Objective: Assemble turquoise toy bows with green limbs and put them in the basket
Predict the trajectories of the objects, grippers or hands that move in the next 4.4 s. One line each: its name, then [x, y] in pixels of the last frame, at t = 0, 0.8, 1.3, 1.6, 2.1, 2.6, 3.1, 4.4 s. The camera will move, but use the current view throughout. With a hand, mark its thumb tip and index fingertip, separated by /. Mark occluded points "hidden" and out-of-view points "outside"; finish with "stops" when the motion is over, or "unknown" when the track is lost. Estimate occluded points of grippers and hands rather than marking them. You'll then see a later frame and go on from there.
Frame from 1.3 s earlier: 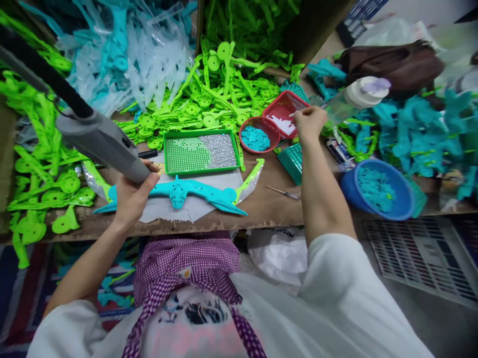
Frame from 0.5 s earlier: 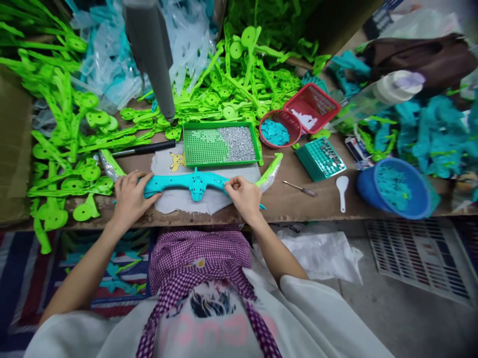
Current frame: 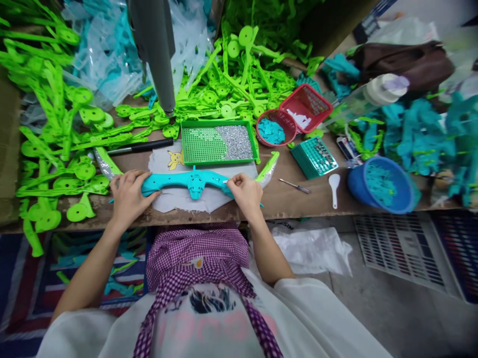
turquoise toy bow with green limbs: [195, 182] [195, 182] [195, 190] [197, 193] [194, 199] [206, 195] [210, 188] [202, 184]
left hand: [159, 190]/[153, 174] [160, 191]/[154, 174] [166, 197]/[161, 183] [119, 187]/[106, 175] [123, 152]/[132, 161] [129, 179]/[139, 175] [126, 198]/[129, 185] [102, 184]/[110, 187]
right hand: [231, 181]/[231, 184] [225, 181]/[224, 185] [179, 194]/[178, 178] [174, 186]/[181, 187] [171, 198]/[180, 196] [157, 234]/[160, 237] [157, 208]/[156, 215] [271, 156]/[271, 165]

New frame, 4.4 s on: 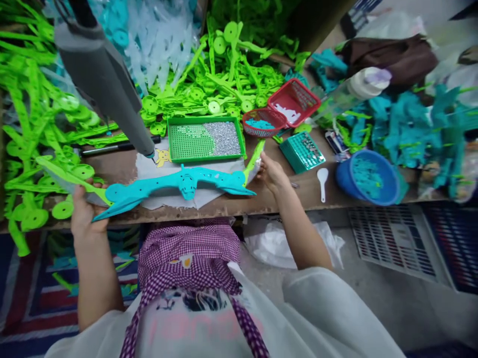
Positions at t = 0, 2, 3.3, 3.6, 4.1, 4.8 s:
turquoise toy bow with green limbs: [187, 180] [195, 166] [187, 161] [190, 169] [188, 163] [185, 163]
left hand: [85, 182]/[96, 185] [246, 206]/[237, 193] [236, 193]/[229, 185] [240, 199]/[229, 194] [237, 196]/[227, 193] [236, 196]/[227, 192]
right hand: [257, 151]/[258, 160] [312, 139]/[291, 133] [289, 203]/[277, 183] [290, 133]/[270, 138] [308, 170]/[289, 170] [308, 160]/[286, 164]

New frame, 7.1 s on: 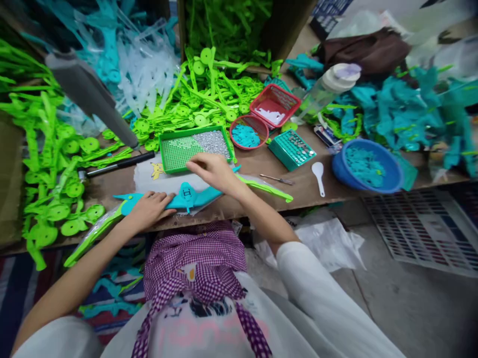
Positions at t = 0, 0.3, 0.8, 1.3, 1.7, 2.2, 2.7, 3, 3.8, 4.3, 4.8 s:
turquoise toy bow with green limbs: [187, 196] [184, 201] [181, 203] [186, 199] [191, 197] [191, 196] [190, 197] [189, 197] [190, 197] [201, 193] [203, 190]
small hammer with black handle: [117, 165] [117, 165] [115, 167] [150, 188] [253, 191] [251, 201] [266, 194] [247, 203] [277, 199] [218, 201] [178, 210]
right hand: [193, 159]/[193, 163] [133, 175]/[130, 174] [110, 167]/[110, 169] [159, 200]/[157, 193] [256, 204]/[253, 202] [255, 208]/[252, 209] [266, 203]/[262, 199] [253, 209]/[250, 203] [281, 207]/[277, 203] [221, 207]/[216, 200] [179, 219]/[179, 212]

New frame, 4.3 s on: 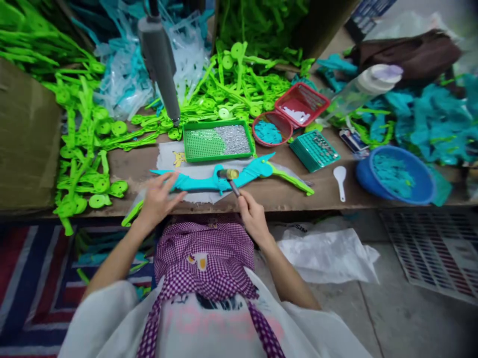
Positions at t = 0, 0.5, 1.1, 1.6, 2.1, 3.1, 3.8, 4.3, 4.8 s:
turquoise toy bow with green limbs: [220, 180] [220, 179] [217, 182] [217, 180] [211, 181] [215, 162] [222, 171] [222, 171] [223, 177]
small hammer with black handle: [236, 190] [193, 196] [183, 189] [161, 195] [226, 133] [204, 98] stops
left hand: [182, 193]/[180, 174] [127, 214]/[118, 219] [129, 211]/[116, 219] [130, 211]/[117, 220] [127, 223]/[120, 218] [94, 199]/[89, 200] [79, 190]/[77, 194] [92, 189]/[72, 182] [182, 179]/[179, 180]
right hand: [240, 196]/[234, 189] [197, 203]/[195, 198] [182, 198]/[184, 192] [163, 206]/[167, 200] [224, 144]/[226, 141] [294, 144]/[294, 140] [328, 141]/[317, 146] [236, 173]/[230, 163] [243, 165]/[238, 162]

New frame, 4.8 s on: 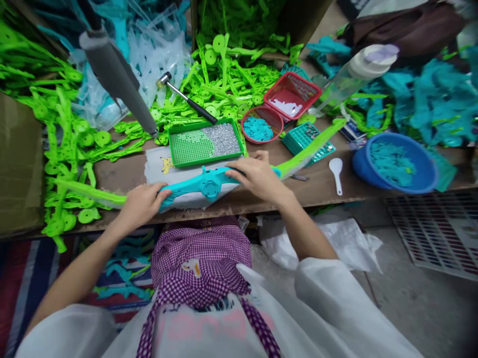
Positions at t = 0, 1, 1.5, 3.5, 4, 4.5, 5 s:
turquoise toy bow with green limbs: [210, 184] [199, 177] [201, 171] [158, 227] outside [79, 299] [101, 306]
left hand: [168, 189]/[167, 189] [155, 174]/[150, 173] [137, 191]/[139, 184] [189, 257]/[184, 222] [98, 311]/[97, 317] [99, 279]/[94, 285] outside
right hand: [228, 171]/[225, 167] [256, 171]/[251, 165] [260, 166]/[257, 158] [261, 253]/[254, 232] [135, 303]/[138, 292] [153, 261]/[152, 256] [128, 280]/[129, 277]

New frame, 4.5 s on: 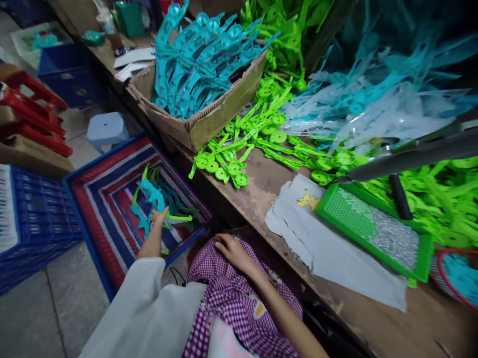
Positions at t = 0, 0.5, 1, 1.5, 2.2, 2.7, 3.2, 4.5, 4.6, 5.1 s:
turquoise toy bow with green limbs: [152, 201] [155, 220] [155, 220] [155, 220] [155, 220] [155, 220] hidden hidden hidden hidden
turquoise bow shell with wires: hidden hidden [186, 47] [234, 120] [309, 234] [363, 278] [468, 237] [443, 222] [445, 223] [437, 222]
left hand: [167, 202]/[159, 201] [173, 93]/[164, 90] [199, 58]/[180, 46] unknown
right hand: [216, 241]/[213, 235] [222, 245]/[214, 240] [247, 250]/[237, 247] [270, 223]/[256, 218] [306, 283]/[292, 273] [339, 326]/[326, 314] [416, 279]/[400, 265] outside outside [418, 262]/[401, 257]

